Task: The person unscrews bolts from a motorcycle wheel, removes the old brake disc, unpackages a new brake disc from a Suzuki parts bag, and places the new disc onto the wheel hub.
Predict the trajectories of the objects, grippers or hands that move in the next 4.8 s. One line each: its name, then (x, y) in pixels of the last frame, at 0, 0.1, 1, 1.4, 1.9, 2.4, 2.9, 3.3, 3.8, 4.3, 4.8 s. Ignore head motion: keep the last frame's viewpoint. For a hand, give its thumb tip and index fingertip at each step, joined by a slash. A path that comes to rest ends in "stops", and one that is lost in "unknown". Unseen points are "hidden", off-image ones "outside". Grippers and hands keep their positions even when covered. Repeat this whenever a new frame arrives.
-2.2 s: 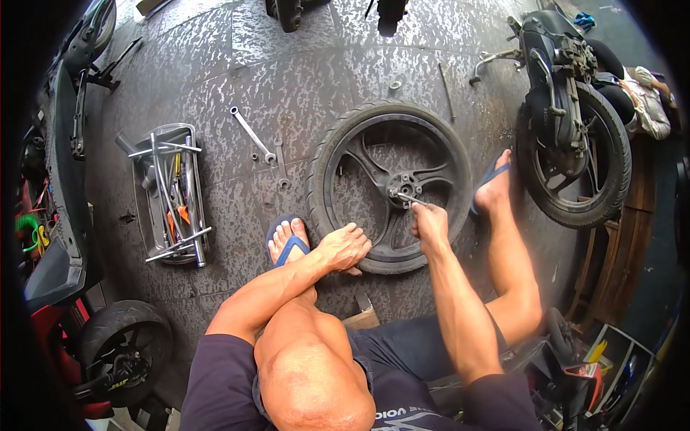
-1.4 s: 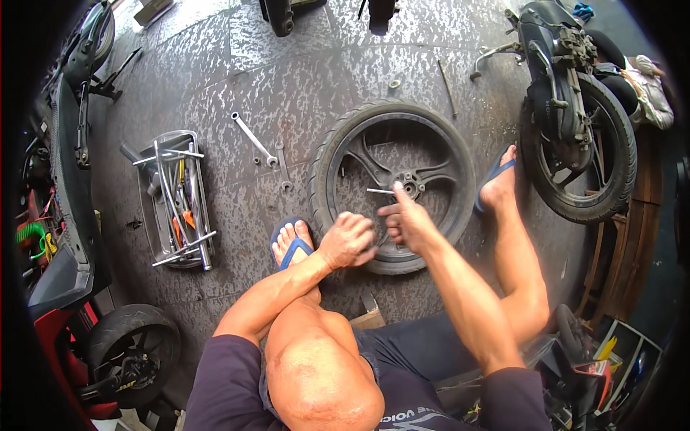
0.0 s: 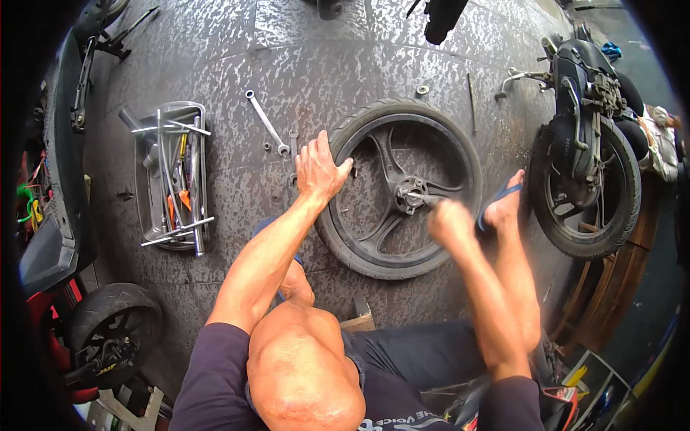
silver L-shaped hex key: (420, 197) (423, 194) (426, 184) (419, 176) (415, 195) (410, 217) (426, 213) (426, 200) (425, 197) (424, 197) (419, 199)
short steel brake disc bolt: (408, 196) (410, 196) (409, 194) (406, 212) (401, 238) (401, 238) (387, 233) (380, 197) (371, 154) stops
left hand: (348, 161)/(322, 132) (351, 160)/(324, 131) (351, 160)/(325, 131) (347, 160)/(321, 131) (364, 172)/(370, 156) (369, 193)/(371, 187) (379, 232)/(379, 225) (371, 208)/(370, 196) (381, 274)/(401, 257) (384, 264)/(401, 250) (380, 266)/(396, 252)
right hand: (434, 212)/(436, 211) (441, 179)/(440, 170) (437, 194)/(439, 183) (422, 195)/(421, 176) (416, 201)/(413, 197) (393, 232)/(399, 225) (425, 208)/(422, 215) (429, 198)/(425, 201) (424, 197)/(427, 201) (425, 195)/(423, 205) (421, 198)/(420, 209)

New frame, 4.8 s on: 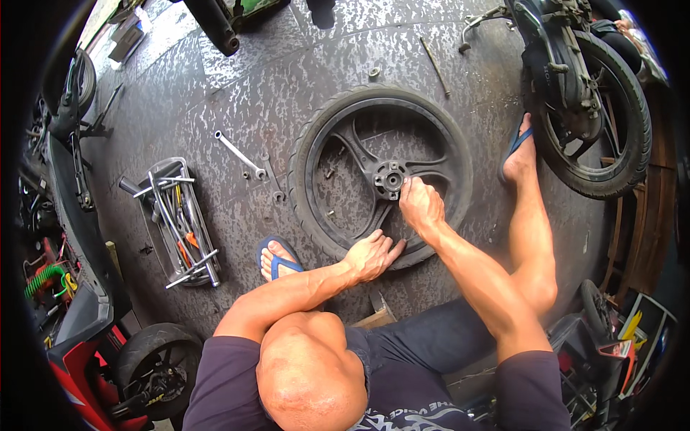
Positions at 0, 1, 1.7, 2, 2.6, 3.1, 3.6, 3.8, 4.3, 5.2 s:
silver L-shaped hex key: (406, 181) (377, 160) (410, 189) (439, 181) (398, 173) (418, 188) (433, 176) (404, 171) (415, 186) (419, 190)
short steel brake disc bolt: (403, 183) hidden (413, 178) (417, 179) (418, 178) (418, 177) (421, 177) (420, 177) (418, 178) (414, 179)
right hand: (407, 179)/(412, 191) (383, 134)/(392, 151) (398, 197)/(411, 192) (468, 161)/(471, 168) (401, 188)/(396, 175) (405, 199)/(413, 197) (443, 167)/(441, 180) (407, 171)/(405, 164) (400, 185)/(410, 194) (416, 212)/(412, 206)

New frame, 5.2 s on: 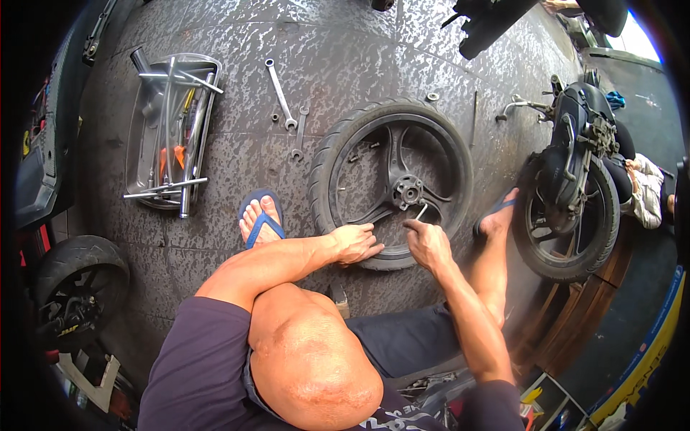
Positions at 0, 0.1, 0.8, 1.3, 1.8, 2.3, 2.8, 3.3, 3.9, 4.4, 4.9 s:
silver L-shaped hex key: (422, 212) (425, 212) (432, 208) (407, 193) (401, 205) (407, 213) (425, 206) (427, 205) (431, 208) (420, 186) (426, 210)
right hand: (412, 230)/(407, 222) (419, 232)/(413, 226) (438, 208)/(437, 210) (382, 214)/(383, 215) (415, 209)/(415, 213) (424, 208)/(419, 214) (426, 204)/(428, 208) (424, 201)/(428, 207) (433, 206)/(434, 212) (425, 181)/(427, 180) (423, 220)/(427, 217)

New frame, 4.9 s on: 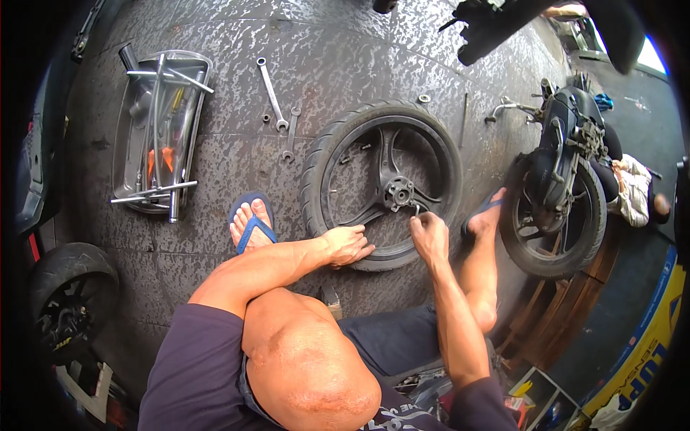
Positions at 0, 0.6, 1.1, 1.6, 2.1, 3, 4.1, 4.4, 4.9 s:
silver L-shaped hex key: (417, 210) (425, 205) (424, 214) (407, 189) (406, 212) (404, 183) (427, 211) (420, 192) (420, 200)
right hand: (414, 220)/(418, 216) (436, 201)/(432, 208) (424, 226)/(421, 225) (410, 197)/(409, 190) (401, 211)/(401, 216) (409, 189)/(409, 179) (430, 216)/(435, 211) (418, 184)/(424, 195) (419, 200)/(421, 206)

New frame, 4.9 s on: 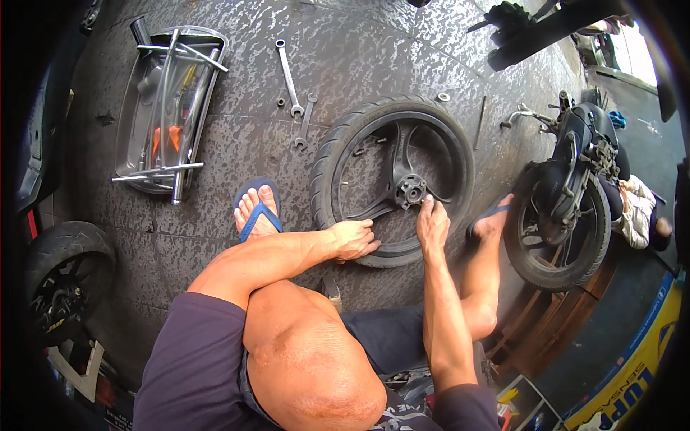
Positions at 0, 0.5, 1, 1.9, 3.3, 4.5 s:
silver L-shaped hex key: (429, 199) (436, 205) (431, 200) (424, 189) (423, 185) (436, 160)
short steel brake disc bolt: (425, 200) (423, 202) (427, 200) (370, 164) stops
right hand: (428, 199)/(430, 206) (433, 197)/(434, 206) (422, 199)/(428, 197) (424, 188)/(429, 193) (422, 181)/(425, 196) (452, 132)/(437, 148)

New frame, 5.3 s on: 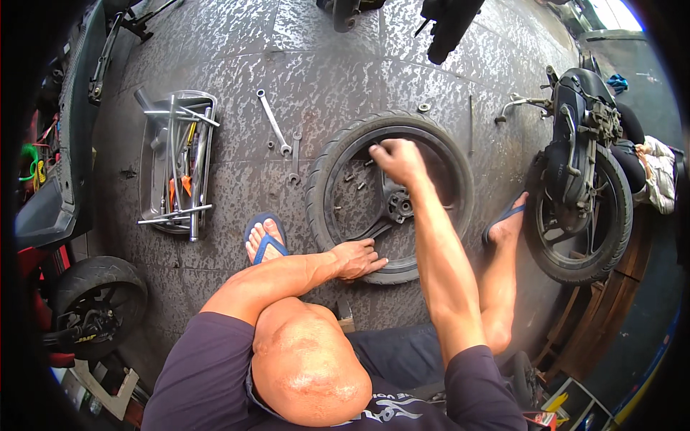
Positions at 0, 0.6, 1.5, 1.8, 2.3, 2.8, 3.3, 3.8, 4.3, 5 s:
silver L-shaped hex key: (388, 167) (406, 190) (429, 200) (432, 193) (404, 182) (401, 195) (436, 200) (403, 191) (431, 203) (407, 191)
right hand: (374, 148)/(382, 155) (415, 188)/(408, 197) (431, 200)/(438, 189) (432, 185)/(427, 199) (410, 194)/(408, 176) (398, 192)/(399, 199) (438, 198)/(438, 207) (398, 201)/(403, 197) (431, 210)/(432, 205) (402, 204)/(403, 201)

